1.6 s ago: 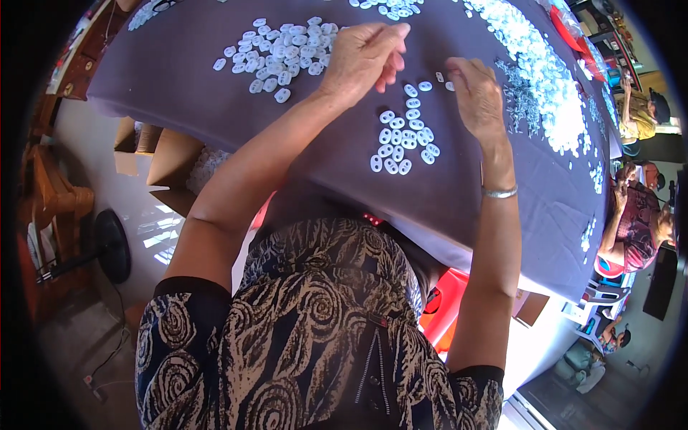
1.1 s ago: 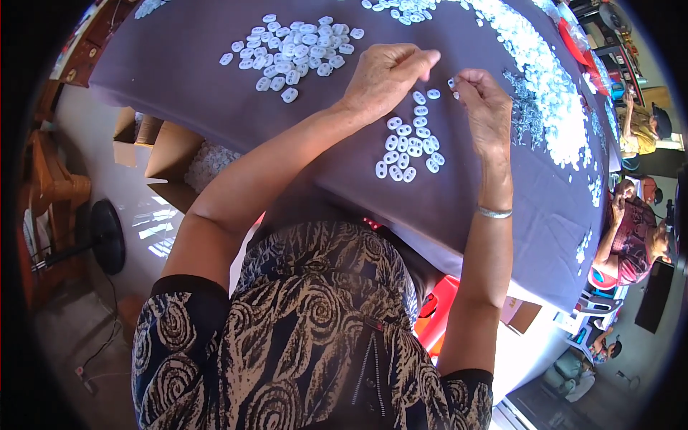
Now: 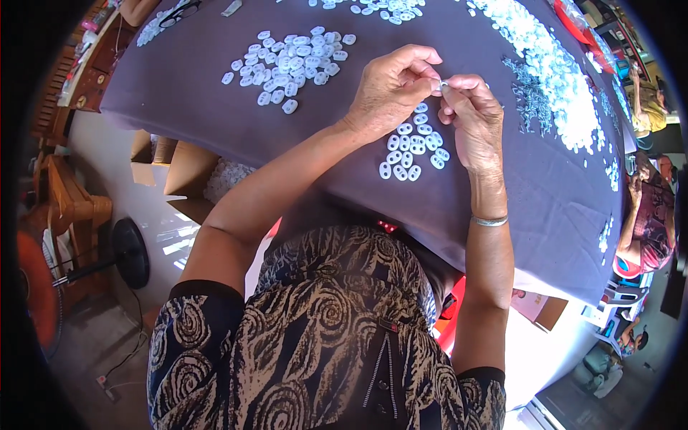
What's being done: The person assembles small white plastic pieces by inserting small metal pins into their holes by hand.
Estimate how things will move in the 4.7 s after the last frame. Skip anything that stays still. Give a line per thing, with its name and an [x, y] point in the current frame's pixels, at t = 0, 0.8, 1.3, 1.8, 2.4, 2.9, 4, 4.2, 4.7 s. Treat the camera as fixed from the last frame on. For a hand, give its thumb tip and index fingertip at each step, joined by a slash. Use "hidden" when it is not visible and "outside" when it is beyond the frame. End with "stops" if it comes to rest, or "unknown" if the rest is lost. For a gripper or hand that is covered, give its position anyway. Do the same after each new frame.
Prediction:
small white plastic insert: [442, 85] [438, 82] [442, 88] [439, 89] [435, 86] [425, 76] [428, 78] [428, 81] [431, 85]
left hand: [436, 84]/[438, 64] [430, 82]/[437, 76] [433, 87]/[443, 72] [434, 89]/[441, 69] [430, 90]/[434, 67] [423, 78]/[423, 58] [424, 80]/[423, 60] [424, 83]/[424, 63] [428, 86]/[427, 68]
right hand: [448, 89]/[449, 84] [441, 90]/[446, 85] [454, 88]/[455, 83] [449, 87]/[446, 89] [444, 86]/[441, 90] [509, 91]/[510, 87] [494, 91]/[495, 86] [483, 89]/[483, 82] [473, 98]/[479, 92]

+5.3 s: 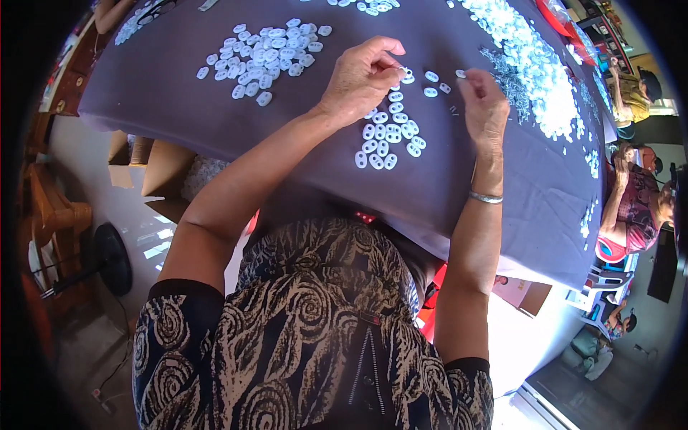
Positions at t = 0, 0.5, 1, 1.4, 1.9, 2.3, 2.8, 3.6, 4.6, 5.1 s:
small white plastic insert: [406, 73] [408, 74] [421, 85] [422, 87] [423, 92] [424, 95] [423, 95] [418, 93] [403, 67] [404, 68]
small metal pin: hidden [454, 110] [453, 105] [431, 81] [423, 85] [423, 87] [422, 89] [417, 89] [404, 60] [406, 61]
left hand: [402, 73]/[404, 56] [405, 76]/[406, 57] [416, 84]/[418, 69] [417, 86]/[420, 68] [420, 90]/[420, 69] [420, 92]/[422, 71] [420, 94]/[421, 71] [411, 90]/[418, 71] [397, 67]/[395, 50] [398, 67]/[396, 50]
right hand: [460, 84]/[463, 80] [465, 106]/[467, 102] [457, 102]/[458, 104] [438, 74]/[435, 71] [432, 80]/[427, 77] [432, 82]/[427, 78] [428, 84]/[424, 83] [427, 82]/[423, 85] [438, 91]/[437, 82] [433, 97]/[438, 94]

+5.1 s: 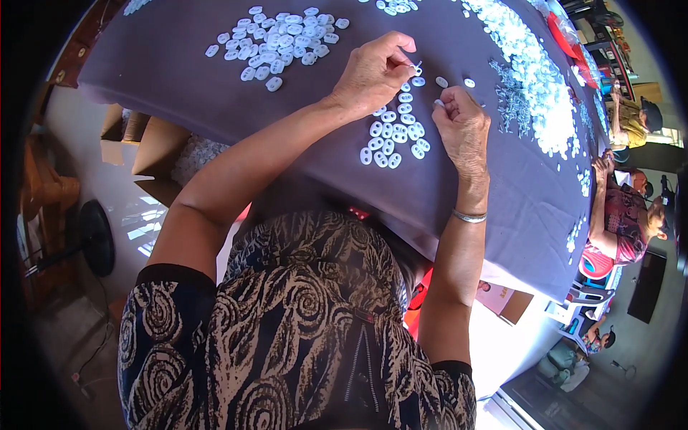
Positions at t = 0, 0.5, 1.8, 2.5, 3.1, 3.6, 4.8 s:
small white plastic insert: [417, 71] [418, 72] [430, 105] [429, 103] hidden hidden hidden
left hand: [411, 69]/[412, 52] [412, 73]/[414, 58] [425, 104]/[431, 81] [423, 101]/[427, 80] [418, 103]/[425, 82] [427, 100]/[433, 83] [452, 93]/[463, 90]
right hand: [440, 103]/[446, 100] [447, 98]/[448, 93] [448, 94]/[444, 86] [438, 97]/[436, 97] [430, 104]/[429, 94] [421, 106]/[429, 89] [415, 98]/[423, 94]

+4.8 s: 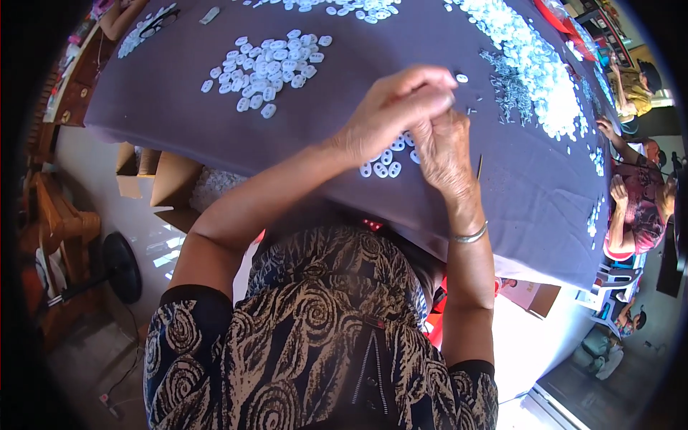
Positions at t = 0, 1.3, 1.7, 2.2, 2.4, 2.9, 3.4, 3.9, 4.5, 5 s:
white oval two-hole plastic shell: hidden hidden hidden [342, 79] [368, 88] hidden hidden hidden hidden hidden
left hand: [435, 93]/[449, 87] [426, 90]/[434, 96] [416, 72]/[416, 67] [347, 40]/[342, 35] [372, 53]/[374, 51] [350, 74]/[355, 70] [382, 86]/[398, 77] [381, 94]/[393, 94] [379, 81]/[390, 83] [394, 85]/[403, 85]
right hand: [401, 104]/[411, 98] [380, 115]/[386, 109] [411, 90]/[397, 87] [436, 96]/[434, 97] [431, 99]/[430, 100] [427, 102]/[426, 102] [452, 89]/[451, 84] [432, 91]/[430, 76] [456, 87]/[460, 80] [443, 92]/[451, 91]

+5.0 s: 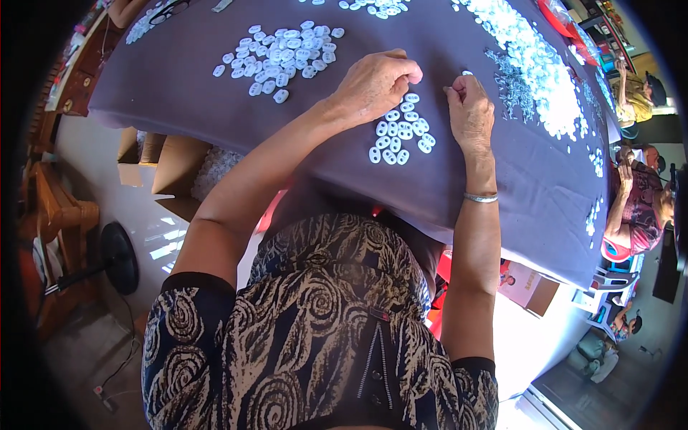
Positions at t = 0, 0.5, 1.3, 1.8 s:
small white plastic insert: [447, 90] [423, 88] stops
left hand: [404, 78]/[413, 79] [421, 95]/[423, 73] stops
right hand: [449, 88]/[457, 87] [430, 88]/[426, 84] [432, 90]/[428, 92] [441, 90]/[437, 92]

